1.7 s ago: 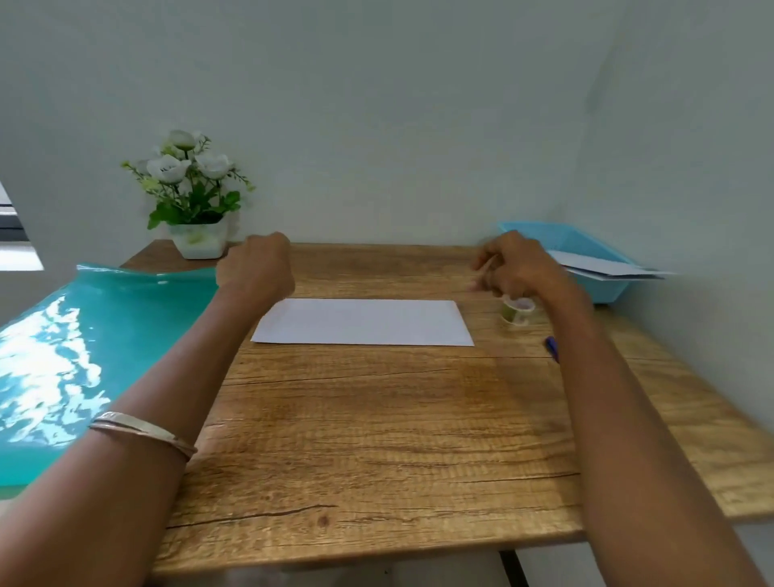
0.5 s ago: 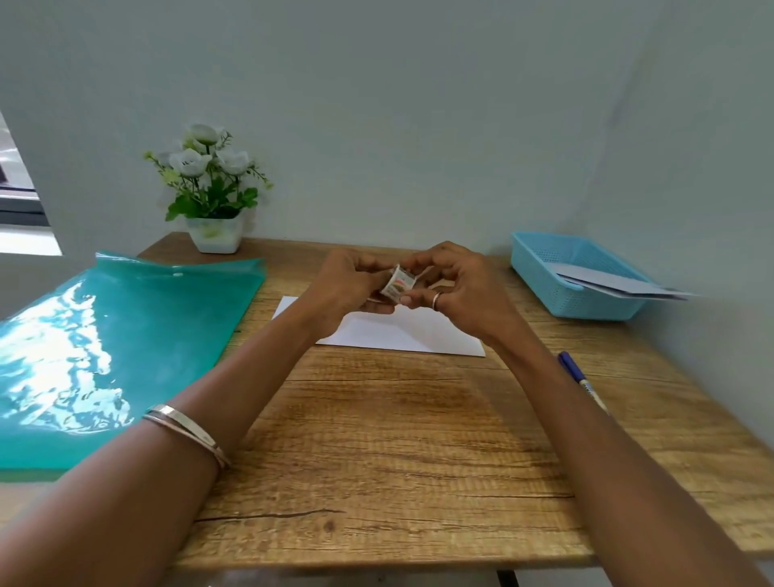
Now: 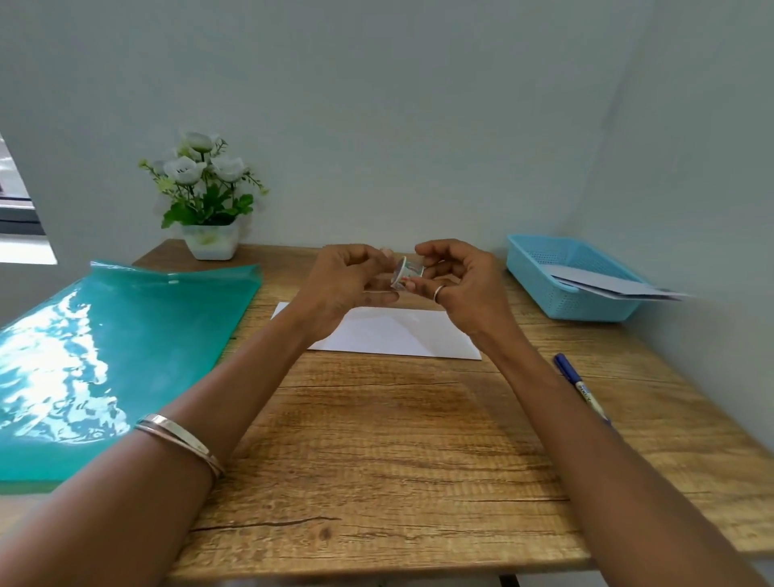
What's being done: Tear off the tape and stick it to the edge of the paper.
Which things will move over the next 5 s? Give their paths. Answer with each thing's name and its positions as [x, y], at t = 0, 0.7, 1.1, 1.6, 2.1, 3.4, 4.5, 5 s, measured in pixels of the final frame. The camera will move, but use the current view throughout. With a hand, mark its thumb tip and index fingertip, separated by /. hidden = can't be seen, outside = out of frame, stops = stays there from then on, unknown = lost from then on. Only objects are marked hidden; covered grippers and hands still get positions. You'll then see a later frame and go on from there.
small roll of patterned tape: [406, 275] [398, 285] [397, 295] [388, 280] [396, 278] [512, 322] [512, 322] hidden
small piece of patterned tape: hidden hidden hidden hidden [436, 231] [449, 278] [419, 298] [455, 304]
left hand: [391, 257]/[396, 266] [394, 264]/[394, 280] [396, 271]/[393, 286] [382, 261]/[383, 272] [388, 258]/[390, 273] [413, 276]/[415, 281] [416, 302]/[418, 285] [430, 321]/[431, 299]
right hand: [405, 287]/[418, 250] [405, 287]/[404, 267] [406, 288]/[406, 280] [401, 290]/[396, 285] [421, 278]/[441, 232] [453, 282]/[455, 277] [428, 303]/[423, 290] [466, 305]/[464, 300]

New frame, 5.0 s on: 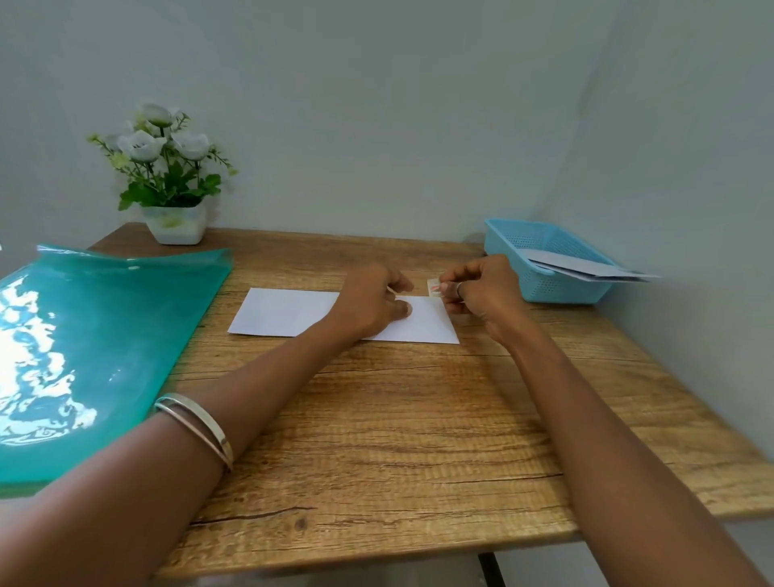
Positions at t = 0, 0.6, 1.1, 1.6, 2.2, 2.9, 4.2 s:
small piece of patterned tape: [434, 288] [428, 299] stops
left hand: [409, 305]/[410, 283] [408, 304]/[418, 286] [395, 298]/[414, 289] [396, 301]/[411, 282] [398, 300]/[422, 289] [398, 300]/[422, 287] [396, 303]/[420, 301]
right hand: [445, 289]/[443, 284] [439, 296]/[434, 292] [438, 303]/[431, 298] [439, 303]/[434, 299] [437, 301]/[430, 301] [437, 304]/[427, 303] [428, 297]/[431, 292]

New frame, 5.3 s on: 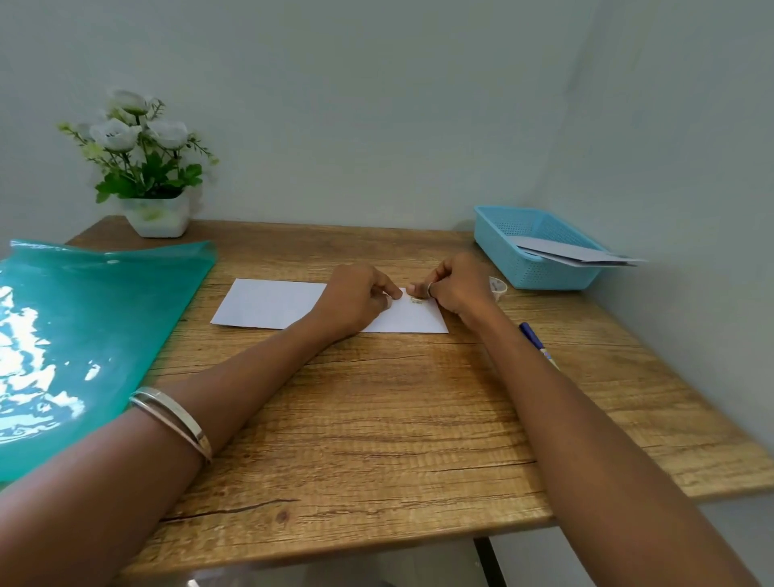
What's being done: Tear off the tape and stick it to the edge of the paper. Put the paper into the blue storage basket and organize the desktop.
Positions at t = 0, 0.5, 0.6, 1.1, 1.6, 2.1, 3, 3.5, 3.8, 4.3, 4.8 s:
folded white paper: [324, 305] [324, 305] [324, 305] [324, 305] [336, 307] [322, 256] [585, 224] [580, 247] [575, 248] [566, 246] [566, 246]
small roll of patterned tape: [496, 288] [496, 288] [496, 288] [496, 288] [496, 288] [496, 288] [496, 288] [496, 288] [496, 288] [496, 288] [481, 266]
small piece of patterned tape: [416, 298] [416, 298] [416, 298] [416, 298] [416, 298] [419, 245] hidden hidden hidden hidden hidden
blue pen: [544, 352] [544, 352] [544, 352] [544, 352] [544, 352] [544, 352] [544, 352] [544, 352] [544, 352] [544, 352] [554, 329]
left hand: [385, 293]/[398, 287] [386, 296]/[396, 286] [386, 295]/[396, 285] [378, 285]/[390, 268] [284, 283]/[259, 261] [243, 208]/[246, 206] [543, 198]/[547, 197] [561, 255]/[558, 233] [550, 253]/[551, 235] [487, 302]/[466, 264] [498, 279]/[479, 265]
right hand: [407, 284]/[425, 285] [418, 265]/[431, 282] [408, 280]/[426, 285] [399, 277]/[404, 266] [389, 314]/[390, 281] [418, 245]/[426, 225] [630, 213]/[646, 218] [648, 234]/[657, 230] [649, 228]/[658, 236] [507, 329]/[543, 315] [518, 274]/[524, 275]

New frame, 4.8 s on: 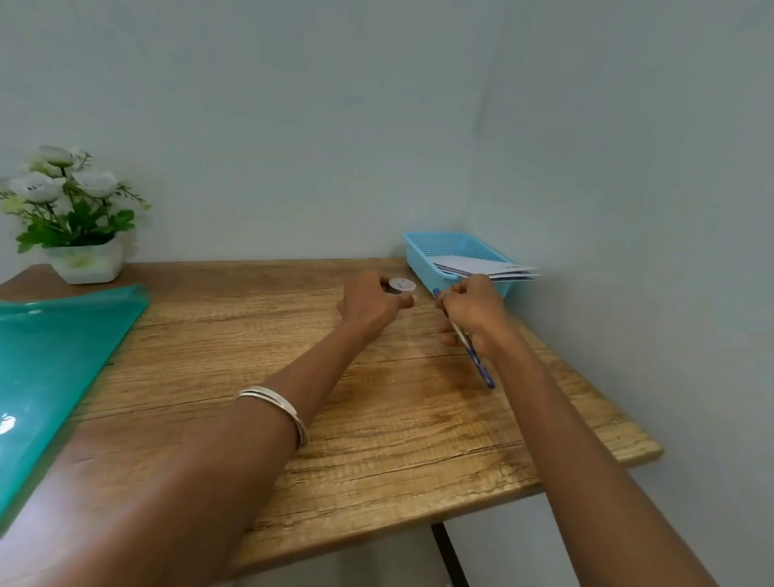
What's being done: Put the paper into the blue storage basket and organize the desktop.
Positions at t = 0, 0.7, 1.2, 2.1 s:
small roll of patterned tape: [402, 289] [361, 267] [365, 271] [367, 272]
blue pen: [464, 340] [387, 262] [387, 281] [389, 278]
left hand: [420, 299]/[403, 288] [377, 277]/[360, 265] stops
right hand: [435, 294]/[442, 294] [395, 260]/[397, 259] [396, 282]/[402, 281] [393, 280]/[406, 280]

